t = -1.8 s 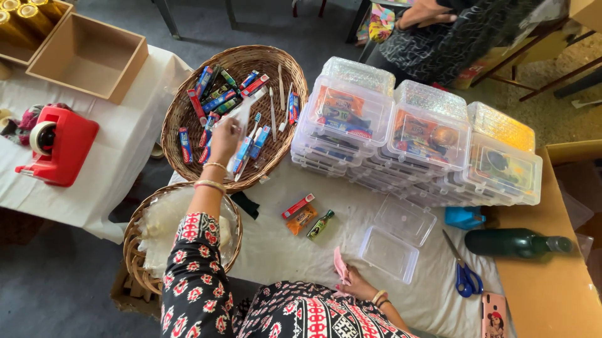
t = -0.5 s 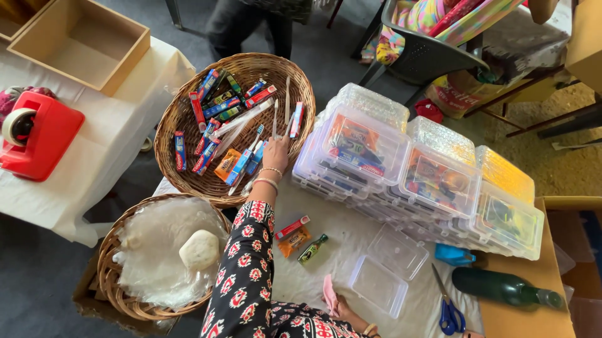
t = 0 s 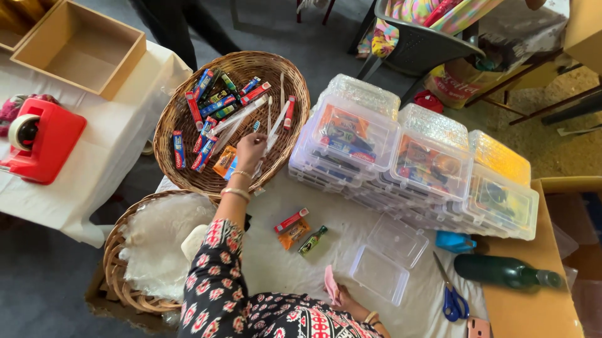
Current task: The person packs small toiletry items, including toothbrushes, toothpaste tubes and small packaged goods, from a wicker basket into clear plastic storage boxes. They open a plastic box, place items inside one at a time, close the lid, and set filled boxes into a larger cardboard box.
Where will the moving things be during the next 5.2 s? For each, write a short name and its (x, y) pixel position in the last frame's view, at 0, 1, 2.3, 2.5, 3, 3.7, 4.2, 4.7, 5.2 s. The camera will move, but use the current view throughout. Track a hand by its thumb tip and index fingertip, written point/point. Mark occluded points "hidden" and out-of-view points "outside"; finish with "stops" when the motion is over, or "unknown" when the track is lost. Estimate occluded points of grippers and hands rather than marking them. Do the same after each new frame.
pink cloth: (331, 284) (341, 273) (335, 267) (372, 260) (324, 274) (333, 295) stops
white toothbrush in clear wrapper: (277, 126) (278, 257) (339, 284) (347, 287) (340, 250) (357, 285) (388, 262) (387, 267) (388, 267)
left hand: (265, 143)/(266, 138) (262, 250)/(262, 245) (338, 296)/(339, 283) (339, 301)/(340, 292) (314, 263)/(307, 273) (331, 282)/(325, 275) (325, 274)/(326, 263) (319, 274)/(320, 267) (319, 274)/(320, 268)
right hand: (326, 307)/(331, 284) (340, 275)/(335, 269) (330, 280)/(333, 265) (357, 268)/(353, 268) (322, 288)/(324, 278) (370, 288)/(370, 279) (410, 280)/(412, 277) (391, 283)/(396, 278) (390, 293)/(406, 282)

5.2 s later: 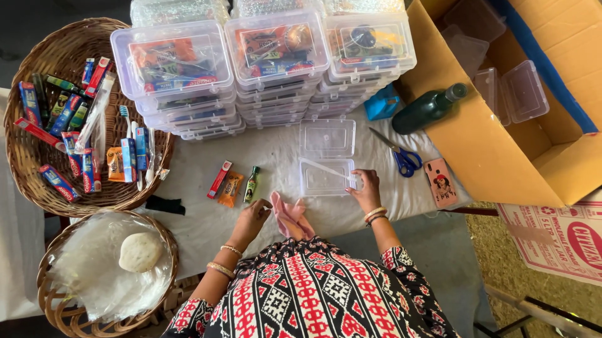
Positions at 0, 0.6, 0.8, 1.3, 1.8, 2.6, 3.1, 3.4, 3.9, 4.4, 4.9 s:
white toothbrush in clear wrapper: (327, 170) (327, 175) (330, 178) (329, 181) (329, 181) (330, 180) (324, 185) stops
left hand: (270, 212)/(268, 206) (289, 198)/(292, 188) (300, 178)/(307, 165) (303, 185)/(309, 172) (301, 186)/(311, 170) (300, 186)/(313, 169) (303, 190)/(312, 171) (303, 189)/(310, 172) (302, 187)/(307, 173) (307, 191)/(311, 170) (307, 192)/(313, 167)
right hand: (346, 190)/(353, 173) (351, 192)/(353, 186) (352, 192)/(352, 186) (348, 192)/(351, 186) (345, 192)/(348, 185) (346, 190)/(348, 186) (341, 193)/(347, 191) (342, 193)/(346, 190) (339, 194)/(344, 191) stops

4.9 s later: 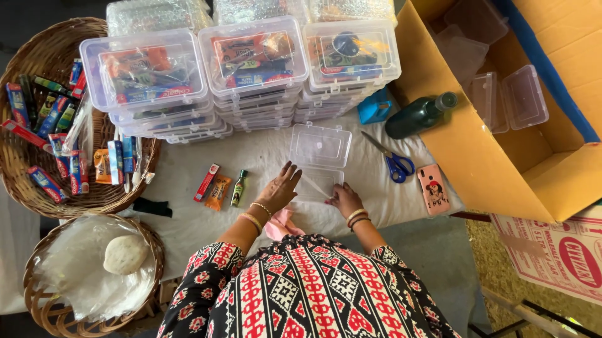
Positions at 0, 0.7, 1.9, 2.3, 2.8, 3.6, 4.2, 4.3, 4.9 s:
white toothbrush in clear wrapper: (315, 186) (320, 181) (145, 149) (144, 154) stops
small clear plastic bag: hidden hidden hidden hidden hidden hidden hidden (119, 290) (91, 317)
round white stone: (126, 254) (126, 254) (126, 254) (126, 254) (126, 254) (126, 254) (123, 271) (118, 276) (118, 270)
left hand: (296, 195)/(301, 170) (291, 181)/(290, 161) (138, 181)/(118, 179) (197, 222)/(193, 215) (186, 241)/(183, 234) (119, 279)/(113, 284) (111, 282)/(105, 285) (102, 287)/(98, 291) (73, 333)/(57, 336)
right hand: (329, 200)/(336, 196) (337, 190)/(337, 188) (312, 197)/(313, 190) (290, 222)/(286, 212) (290, 231)/(281, 224) (214, 240)/(207, 231) (137, 285)/(92, 276) (128, 293)/(86, 280) (117, 276)/(105, 255)

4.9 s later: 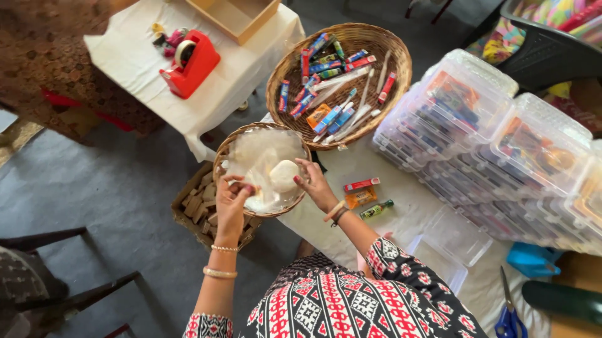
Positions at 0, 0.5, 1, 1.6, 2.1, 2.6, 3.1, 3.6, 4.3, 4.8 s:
small clear plastic bag: (266, 189) (347, 205) (401, 224) (414, 250) (416, 246) (426, 225) (430, 216) (427, 221) (422, 219) (421, 210)
round white stone: (285, 176) (300, 175) stops
left hand: (250, 187)/(243, 178) (324, 209)/(322, 199) (406, 228)/(399, 213) (413, 216)/(415, 217) (414, 212)/(418, 209) (399, 205)/(412, 202) (399, 204)/(411, 197) (399, 216)/(409, 210) (388, 218)/(399, 210) (392, 215)/(403, 202)
right hand: (293, 180)/(296, 160) (367, 200)/(362, 191) (402, 231)/(408, 221) (453, 232)/(443, 233) (447, 232)/(449, 231) (437, 257)/(450, 224) (424, 261)/(452, 232) (446, 241)/(452, 238) (454, 246)/(466, 246) (436, 251)/(459, 244)

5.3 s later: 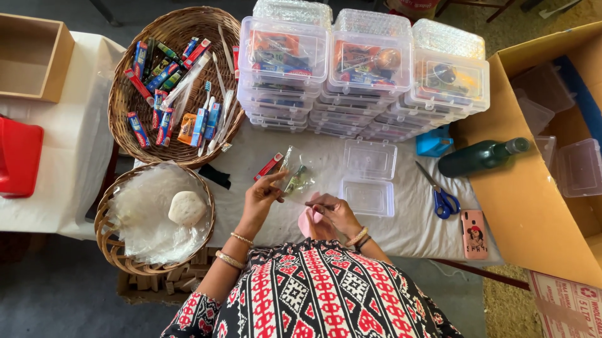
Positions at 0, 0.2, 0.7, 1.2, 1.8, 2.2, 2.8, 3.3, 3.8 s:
small clear plastic bag: (301, 177) (293, 184) (260, 194) (265, 199) (276, 199) (284, 198) (286, 197) (285, 196) (290, 193)
small green hair oil bottle: (295, 179) (295, 179) (295, 179) (295, 179) (326, 182) (321, 193) (311, 196) (336, 169) (366, 159)
left hand: (280, 190)/(283, 177) (269, 199)/(273, 182) (242, 215)/(245, 203) (243, 222)/(248, 208) (257, 219)/(260, 204) (267, 213)/(269, 198) (272, 214)/(274, 199) (270, 218)/(274, 204) (274, 216)/(278, 203)
right hand: (315, 207)/(312, 204) (313, 211)/(313, 210) (312, 225)/(310, 215) (309, 188)/(300, 176) (337, 190)/(339, 181) (334, 199)/(336, 191) (323, 202)/(324, 194) (352, 179)/(350, 169) (378, 173)/(381, 164)

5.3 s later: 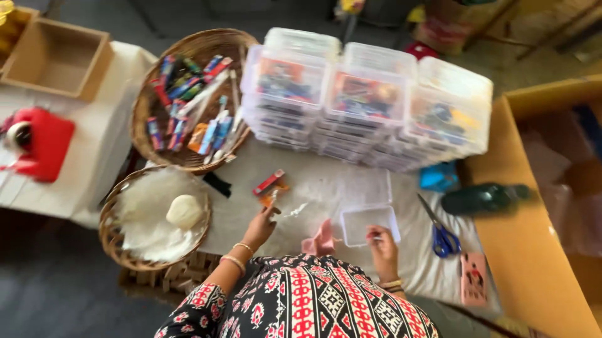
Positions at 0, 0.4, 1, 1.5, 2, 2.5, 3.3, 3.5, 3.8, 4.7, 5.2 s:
pink cloth: (320, 240) (318, 236) (324, 248) (326, 251) (324, 241) (313, 229) (321, 242) stops
small clear plastic bag: (293, 206) (293, 206) (293, 206) (293, 206) (293, 206) (293, 206) (293, 206) (303, 206) stops
small green hair oil bottle: (191, 92) (191, 92) (191, 92) (191, 92) (194, 85) (224, 124) (341, 220) (341, 222) (325, 217) (326, 221) (329, 219)
left hand: (274, 223)/(277, 211) (244, 178)/(244, 170) (197, 100)/(199, 95) (200, 104)/(198, 95) (205, 90)/(197, 87) (235, 133)/(227, 112) (289, 227)/(292, 214) (286, 230)/(293, 210) (287, 228)/(291, 206) (301, 221)/(301, 216) (303, 220)/(299, 215)
right hand: (372, 239)/(374, 231) (328, 225)/(324, 216) (330, 255)/(326, 247) (330, 256)/(329, 248) (331, 245)/(328, 237) (320, 231)/(321, 220) (351, 231)/(352, 225) (352, 227)/(353, 222) (338, 222)/(338, 218) (342, 222)/(341, 222) (345, 219)/(341, 220)

